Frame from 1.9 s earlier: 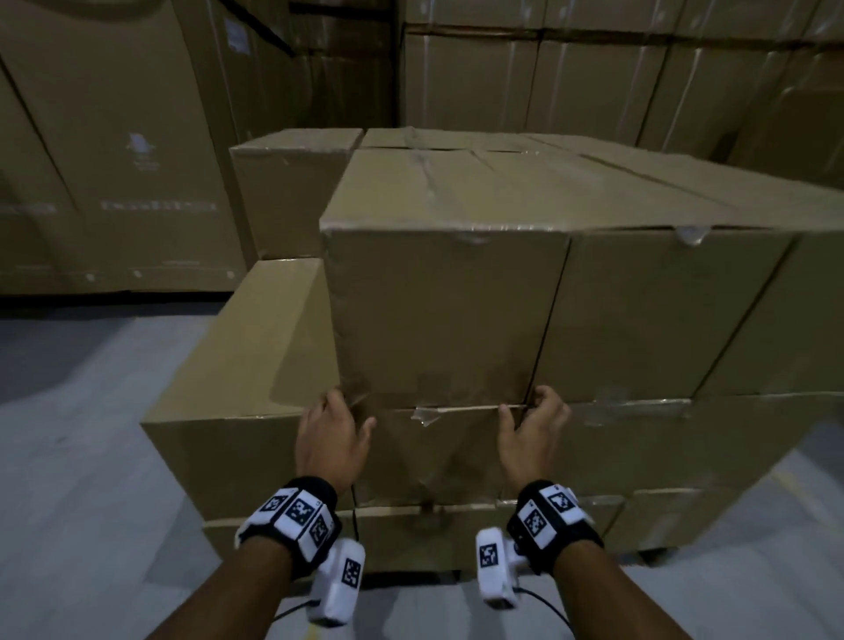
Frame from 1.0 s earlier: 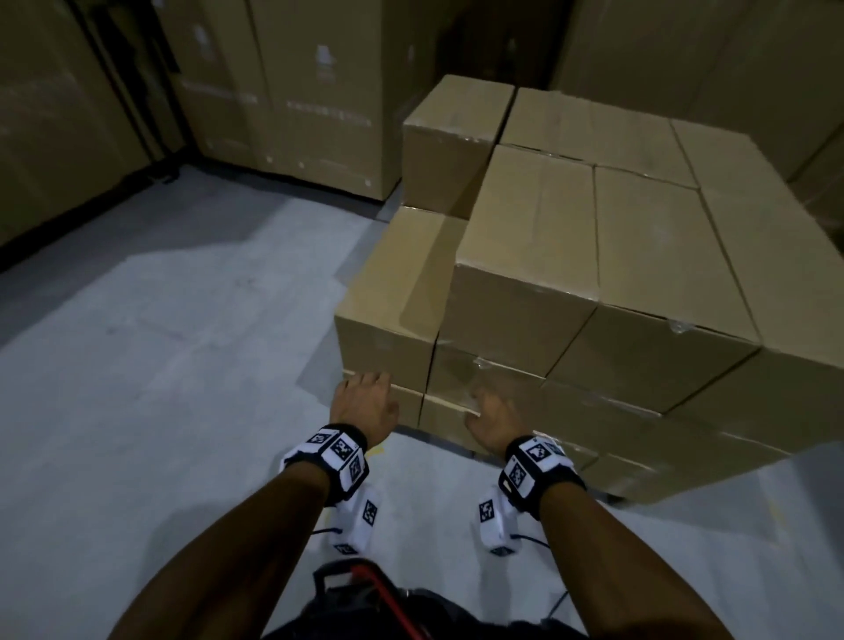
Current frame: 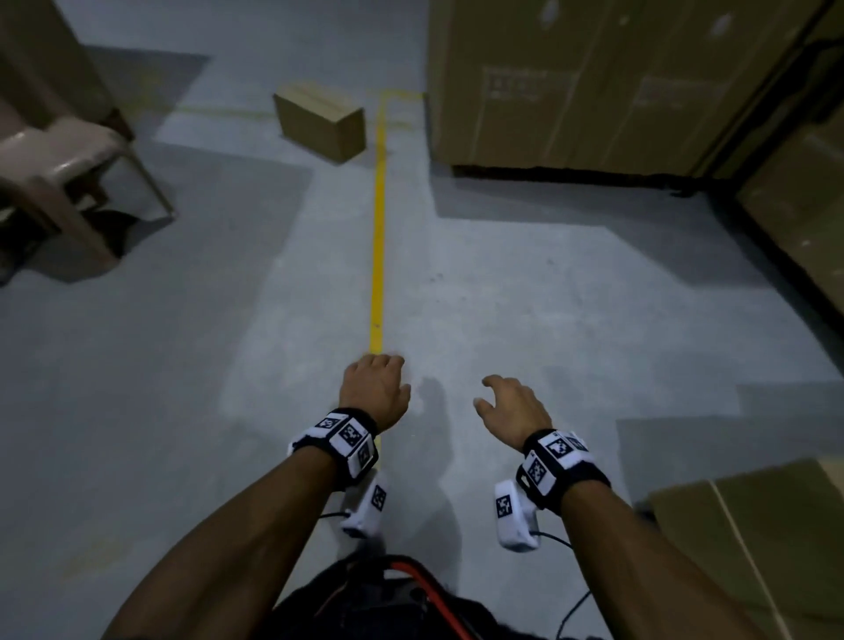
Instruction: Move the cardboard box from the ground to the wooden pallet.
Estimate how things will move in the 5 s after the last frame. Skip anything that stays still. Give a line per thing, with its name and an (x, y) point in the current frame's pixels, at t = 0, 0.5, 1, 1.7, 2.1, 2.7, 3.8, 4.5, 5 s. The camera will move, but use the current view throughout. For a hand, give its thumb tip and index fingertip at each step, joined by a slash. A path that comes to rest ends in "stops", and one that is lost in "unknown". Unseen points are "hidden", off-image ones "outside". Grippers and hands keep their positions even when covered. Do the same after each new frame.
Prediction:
taped brown cardboard box: (320, 123) (320, 123) (320, 123) (320, 123) (320, 123) (320, 123) (316, 116) (270, 31) outside
left hand: (408, 384)/(398, 360) (309, 274)/(299, 261) (290, 124)/(281, 119) (295, 44)/(291, 43) (309, 29)/(303, 30) (299, 25)/(288, 30) (311, 99)/(295, 104) (273, 11)/(250, 8) outside
right hand: (477, 397)/(487, 379) (376, 276)/(385, 267) (343, 136)/(349, 134) (336, 56)/(343, 58) (342, 39)/(347, 42) (323, 25)/(329, 27) (322, 95)/(320, 86) (286, 5)/outside outside

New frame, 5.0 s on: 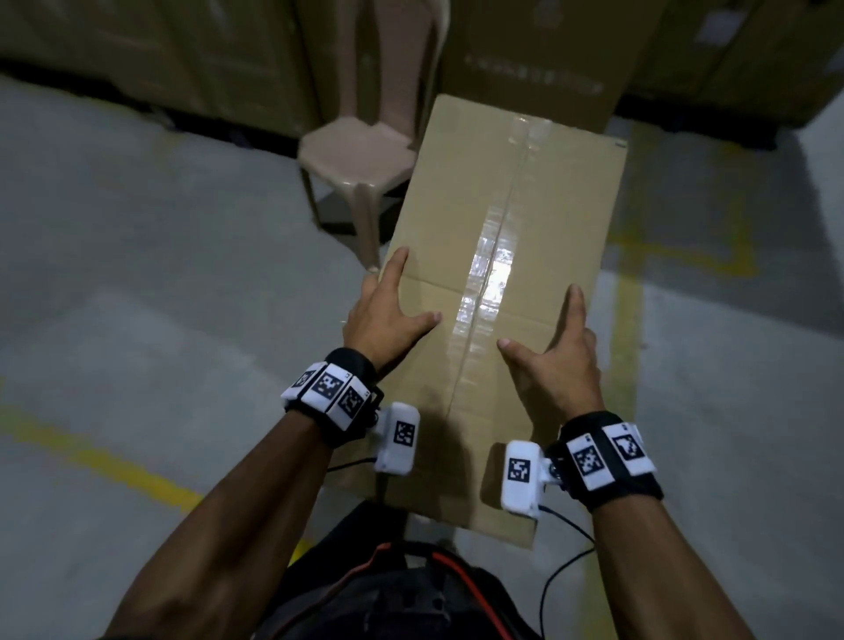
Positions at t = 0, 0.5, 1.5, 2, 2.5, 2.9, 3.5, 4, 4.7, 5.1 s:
taped brown cardboard box: (483, 303) (212, 330) outside outside outside outside outside outside outside outside
left hand: (439, 308)/(400, 243) (134, 365)/(34, 326) outside outside outside unknown
right hand: (509, 337)/(585, 282) (217, 355)/(256, 255) outside outside outside outside unknown

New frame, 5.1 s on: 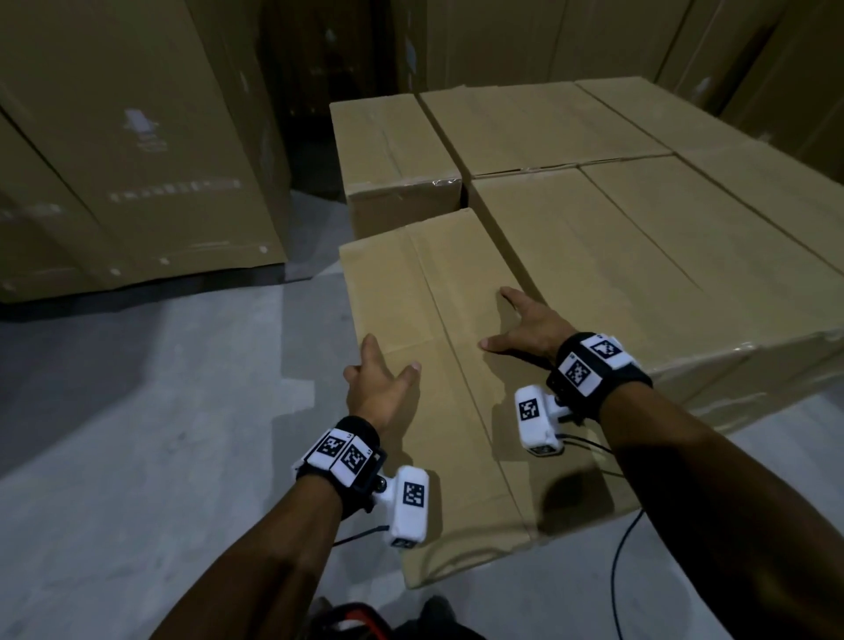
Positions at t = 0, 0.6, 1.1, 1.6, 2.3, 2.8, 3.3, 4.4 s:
taped brown cardboard box: (462, 369) (468, 367) (453, 360) (459, 369) (460, 343) (453, 345) (452, 327) (443, 295)
left hand: (415, 361)/(369, 335) (434, 358)/(386, 323) (433, 362)/(390, 322) (439, 379)/(386, 323) (431, 353)/(400, 314) (439, 381)/(411, 331) (431, 362)/(406, 321) (417, 323)/(401, 297)
right hand: (480, 342)/(505, 288) (517, 366)/(540, 342) (546, 430)/(580, 413) (547, 477)/(614, 510) (539, 438)/(571, 456) (534, 441)/(561, 457) (526, 424)/(552, 436) (502, 375)/(527, 398)

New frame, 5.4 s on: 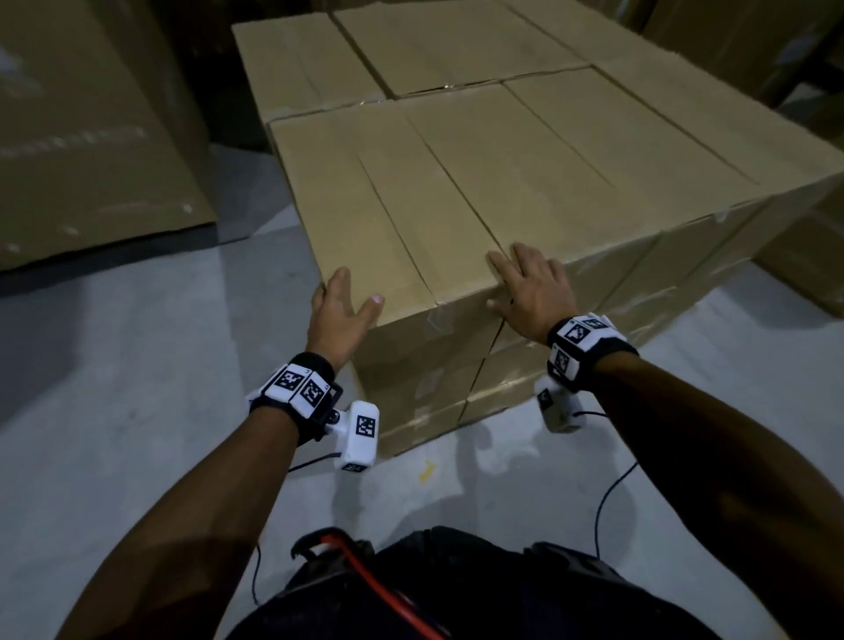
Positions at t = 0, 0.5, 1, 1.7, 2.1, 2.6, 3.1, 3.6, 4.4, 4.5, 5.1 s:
left hand: (377, 293)/(344, 267) (387, 330)/(351, 288) (382, 325)/(347, 286) (384, 328)/(348, 289) (461, 308)/(450, 267) (528, 282)/(508, 240) (522, 283)/(504, 237) (522, 276)/(500, 240) (523, 268)/(498, 237) (524, 269)/(498, 238) (523, 275)/(495, 251)
right hand: (489, 304)/(496, 251) (491, 296)/(496, 252) (489, 293)/(495, 250) (495, 298)/(495, 250) (547, 290)/(546, 246) (591, 261)/(593, 231) (616, 249)/(612, 214) (613, 249)/(611, 216) (612, 241)/(612, 209) (610, 243)/(610, 211) (610, 249)/(611, 223)

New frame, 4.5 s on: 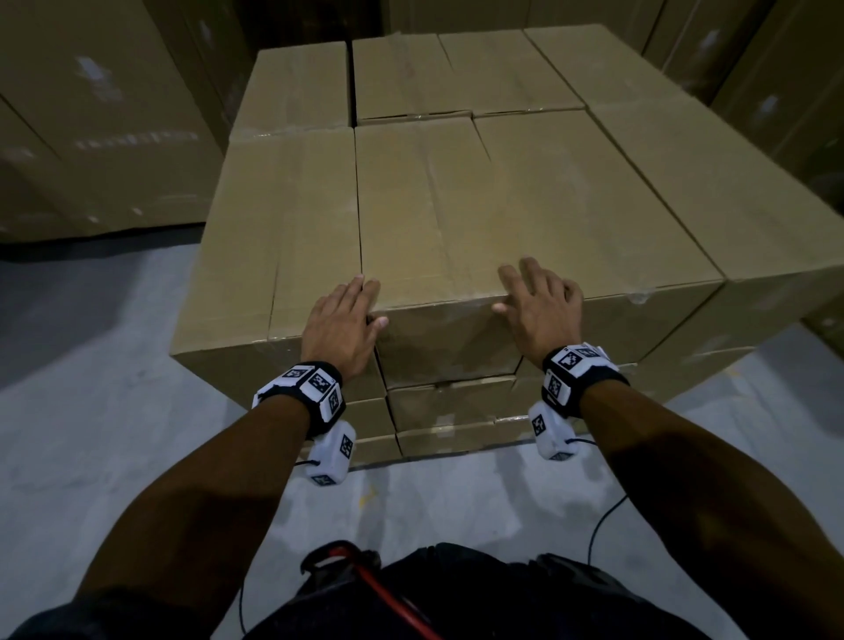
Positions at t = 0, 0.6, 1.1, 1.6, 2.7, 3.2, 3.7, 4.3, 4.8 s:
left hand: (383, 315)/(370, 279) (383, 322)/(370, 291) (386, 335)/(367, 307) (375, 336)/(375, 282) (283, 374)/(269, 330) (41, 411)/(23, 373) outside (80, 142)/(84, 127) (190, 69)/(202, 59)
right hand: (498, 305)/(508, 269) (497, 311)/(510, 283) (496, 318)/(511, 290) (495, 313)/(512, 282) (361, 324)/(369, 302) (97, 349)/(123, 321) (66, 251)/(101, 235) (159, 126)/(192, 128) (221, 92)/(251, 97)

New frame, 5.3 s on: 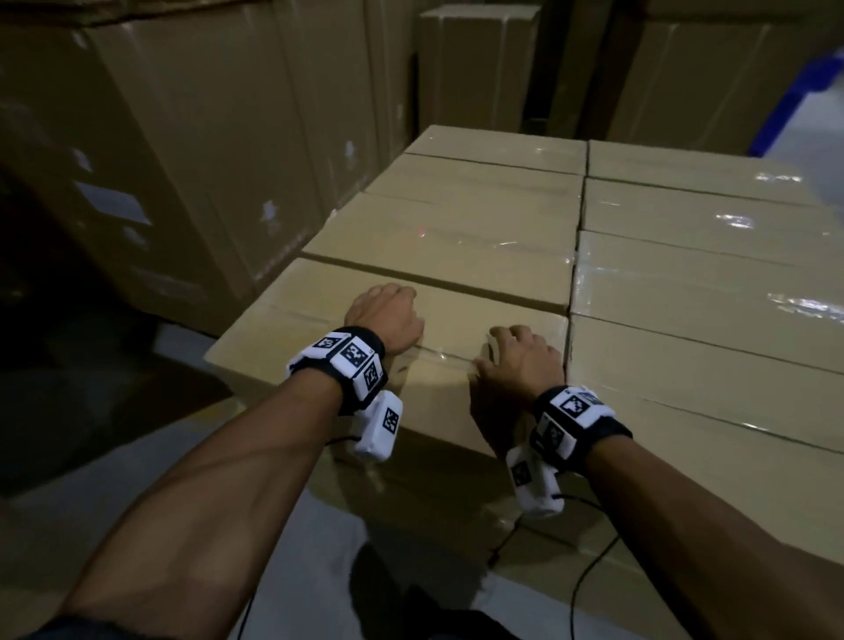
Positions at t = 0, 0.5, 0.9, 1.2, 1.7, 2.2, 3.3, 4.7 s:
left hand: (417, 316)/(408, 294) (497, 314)/(487, 303) (503, 312)/(495, 302) (506, 308)/(495, 301) (501, 309)/(496, 303) (497, 312)/(499, 302) (468, 335)/(468, 330) (336, 520)/(353, 471)
right hand: (477, 356)/(491, 334) (463, 391)/(491, 363) (425, 451)/(465, 374) (420, 448)/(465, 385) (430, 437)/(467, 371) (429, 436)/(470, 370) (500, 469)/(554, 388) (469, 588)/(518, 541)

